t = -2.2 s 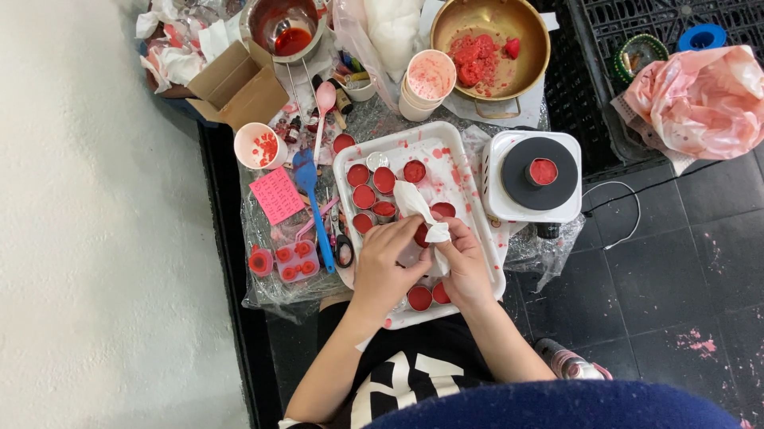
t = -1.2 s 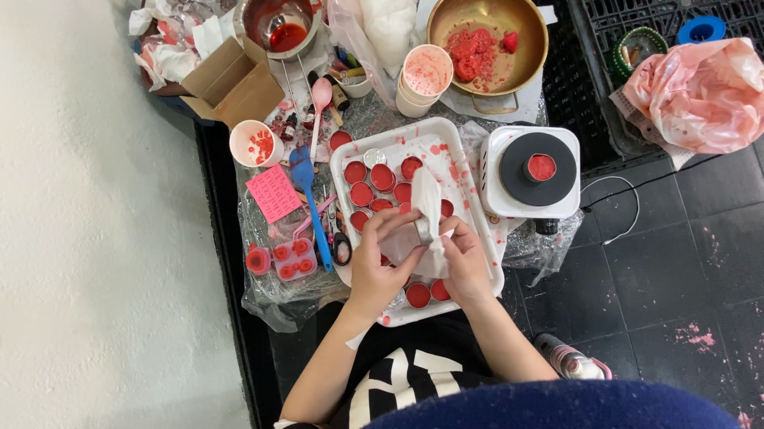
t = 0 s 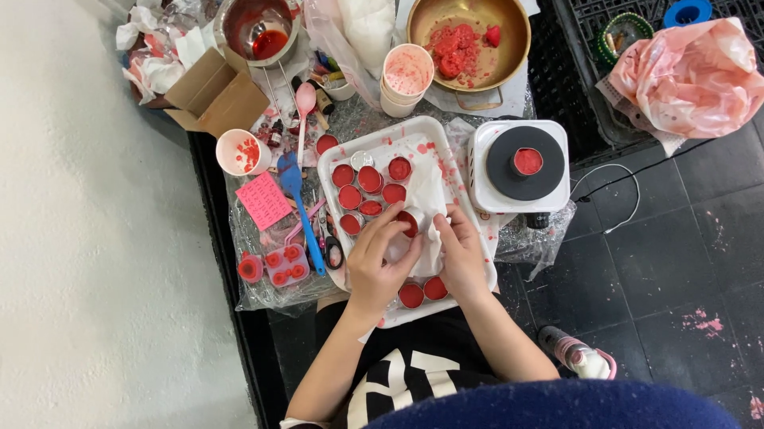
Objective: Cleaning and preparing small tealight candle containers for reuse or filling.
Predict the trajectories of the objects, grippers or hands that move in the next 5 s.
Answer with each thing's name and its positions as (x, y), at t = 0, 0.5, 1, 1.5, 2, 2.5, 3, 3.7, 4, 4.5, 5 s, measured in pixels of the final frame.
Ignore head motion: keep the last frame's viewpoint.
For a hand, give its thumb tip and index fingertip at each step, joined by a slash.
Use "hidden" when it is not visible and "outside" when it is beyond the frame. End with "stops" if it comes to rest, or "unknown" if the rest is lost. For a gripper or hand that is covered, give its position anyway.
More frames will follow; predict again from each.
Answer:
white paper tissue: (425, 209) (423, 251) (420, 265) (419, 267) (413, 249) (433, 224) (422, 253) (424, 248) (425, 230) (424, 215) (417, 213)
aluminium tealight cup: (406, 223) (410, 220) (413, 226) (412, 228) (414, 232) (414, 245) (412, 234) (409, 228) stops
red wax disc: (406, 223) (410, 220) (413, 225) (412, 227) (414, 232) (414, 245) (414, 234) (409, 228) stops
left hand: (417, 236)/(403, 224) (414, 242)/(409, 232) (412, 246)/(408, 235) (412, 247)/(409, 238) (410, 254)/(396, 218) (408, 257)/(402, 224) (409, 256)/(398, 222) (406, 252)/(396, 211) (404, 246)/(396, 210) (400, 237)/(397, 205) (404, 239)/(399, 204)
right hand: (441, 217)/(433, 212) (429, 233)/(438, 191) (420, 244)/(422, 216) (421, 244)/(423, 219) (426, 250)/(434, 240) (418, 262)/(430, 258) (419, 257)/(429, 243) (420, 250)/(426, 238) (417, 248)/(418, 236) (415, 241)/(407, 235) (418, 238)/(413, 230)

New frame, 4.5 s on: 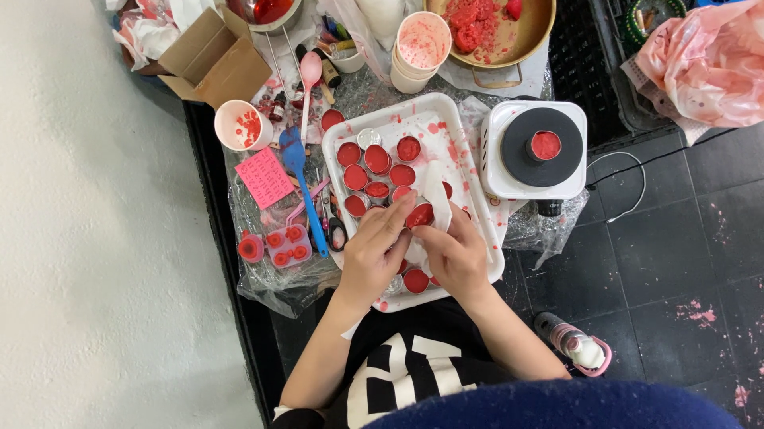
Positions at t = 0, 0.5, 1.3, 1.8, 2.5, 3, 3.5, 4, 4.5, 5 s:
white paper tissue: (436, 205) (428, 202) (418, 213) (423, 212) (409, 233) (408, 245) (400, 241) (402, 255) stops
aluminium tealight cup: (419, 216) (421, 212) (412, 225) (411, 219) (382, 203) (393, 211) (383, 210) (390, 223) (395, 218) (392, 227)
red wax disc: (419, 216) (421, 212) hidden hidden (385, 203) (395, 212) (383, 210) (390, 223) (397, 218) (392, 227)
left hand: (410, 228)/(410, 194) (414, 230)/(412, 194) (419, 246)/(405, 207) (417, 237)/(412, 206) (384, 223)/(373, 185) (399, 222)/(385, 191) (381, 218)/(380, 192) (376, 224)/(389, 210) (392, 229)/(390, 205) (377, 223)/(393, 215)
right hand: (424, 231)/(417, 226) (427, 229)/(423, 220) (427, 235)/(431, 227) (428, 233)/(429, 226) (426, 230)/(422, 214) (406, 215)/(409, 205) (403, 223)/(406, 217) (414, 244)/(417, 245) (410, 231)/(412, 217) (417, 239)/(418, 238)

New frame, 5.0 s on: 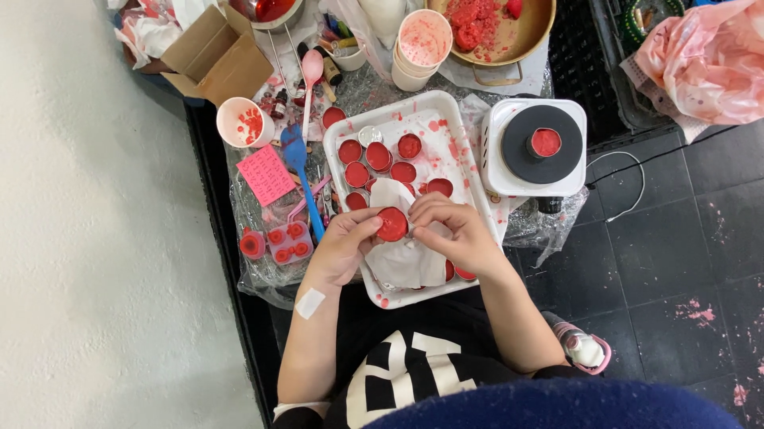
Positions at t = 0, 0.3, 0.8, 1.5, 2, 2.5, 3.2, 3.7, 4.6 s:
aluminium tealight cup: (392, 224) (388, 213) (389, 229) (398, 223) (408, 216) (409, 213) (511, 185) (539, 184) (422, 181)
red wax disc: (392, 224) (387, 213) (388, 230) (392, 221) (384, 212) (376, 208) (422, 166) (503, 41) (512, 40)
left hand: (377, 220)/(392, 213) (372, 212)/(386, 202) (384, 232)/(393, 219) (384, 223)/(383, 197) (377, 220)/(385, 199) (360, 208)/(379, 196) (439, 182)/(428, 143) (506, 64)/(505, 16) (414, 197)/(408, 168)
right hand: (416, 235)/(417, 235) (409, 228)/(407, 225) (402, 250)/(408, 245) (417, 236)/(419, 246) (433, 225)/(433, 236) (440, 224)/(440, 235) (519, 215)/(512, 219) (549, 211)/(537, 216) (443, 202)/(440, 208)

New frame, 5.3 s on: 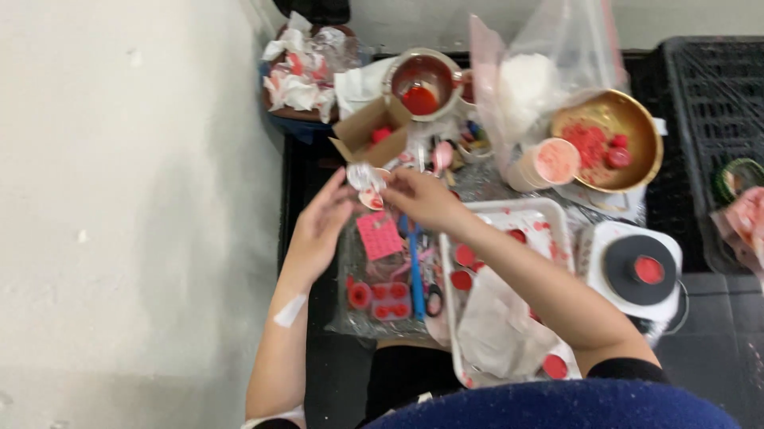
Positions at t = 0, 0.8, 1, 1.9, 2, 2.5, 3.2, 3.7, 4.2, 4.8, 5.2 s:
white paper tissue: (501, 330) (501, 330) (501, 330) (474, 316) (479, 321) (571, 290) (513, 301) (516, 319) (509, 311) (512, 299) (498, 309)
aluminium tealight cup: (363, 179) (317, 73) (318, 50) hidden hidden hidden hidden hidden hidden hidden hidden
red tealight in metal cup: (501, 286) (501, 286) (501, 286) (501, 286) (501, 286) (500, 293) (476, 293) hidden hidden hidden hidden
left hand: (353, 210)/(348, 175) (325, 129)/(314, 109) (331, 122)/(331, 126) (487, 332)/(490, 281) (488, 324)/(492, 289) (518, 310)/(519, 276) (515, 320)/(511, 283) (507, 323)/(512, 308) (513, 325)/(532, 299) (523, 342)/(535, 325) (525, 328)/(527, 295)
right hand: (382, 194)/(383, 193) (330, 86)/(340, 82) (328, 85)/(324, 84) (501, 343)/(507, 307) (499, 340)/(503, 317) (594, 306)/(608, 281) (531, 309)/(526, 278) (538, 313)/(525, 302) (521, 307)/(514, 286) (528, 301)/(515, 290) (518, 309)/(506, 288)

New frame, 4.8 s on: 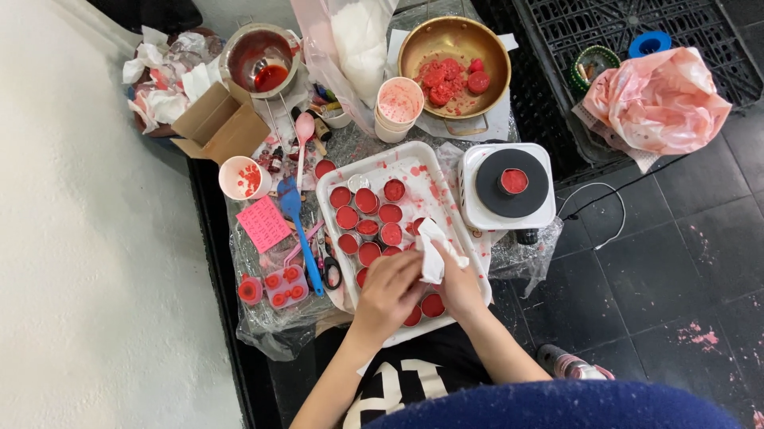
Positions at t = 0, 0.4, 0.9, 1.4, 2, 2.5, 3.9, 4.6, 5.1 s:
white paper tissue: (436, 249) (423, 262) (436, 258) (443, 253) (445, 255) (446, 260) (451, 271) (454, 280) (439, 257)
left hand: (424, 287)/(423, 267) (417, 274)/(403, 241) (426, 286)/(431, 269) (436, 272)/(413, 239) (432, 262)/(423, 234) (406, 249)/(417, 232) (423, 262)/(422, 230) (433, 262)/(416, 227) (431, 262)/(415, 227)
right hand: (439, 247)/(428, 240) (426, 257)/(417, 240) (436, 248)/(428, 244) (434, 248)/(424, 239) (441, 250)/(437, 249) (443, 261)/(440, 226) (427, 261)/(444, 245) (433, 266)/(443, 258) (427, 262)/(428, 231)

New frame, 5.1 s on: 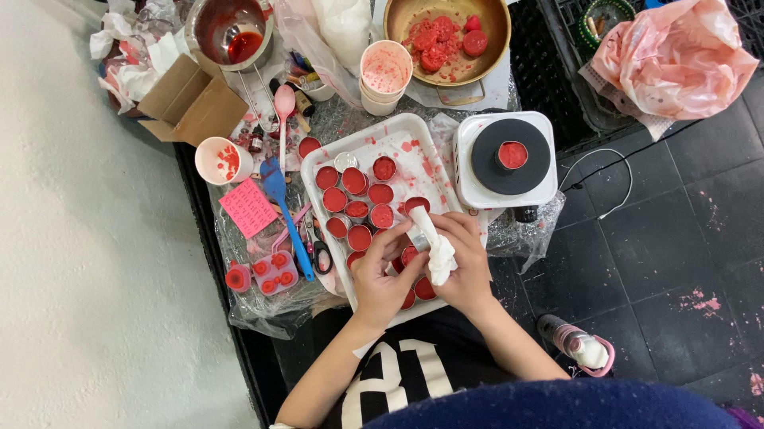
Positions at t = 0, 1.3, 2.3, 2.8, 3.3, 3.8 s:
white paper tissue: (436, 249) (533, 239) (522, 240) (512, 241) (462, 244) (467, 243)
red tealight in metal cup: (419, 237) (496, 155) (510, 168) stops
red tealight in metal cup: (512, 155) (527, 148) stops
left hand: (427, 256)/(409, 220) (498, 173)/(500, 121) (498, 178)/(512, 124) (458, 187)/(456, 137) (364, 223)/(362, 207) (367, 210)/(352, 181)
right hand: (423, 255)/(423, 224) (508, 243)/(510, 223) (495, 246)/(493, 228) (491, 246)/(488, 231) (448, 250)/(442, 246) (486, 235)/(450, 233)

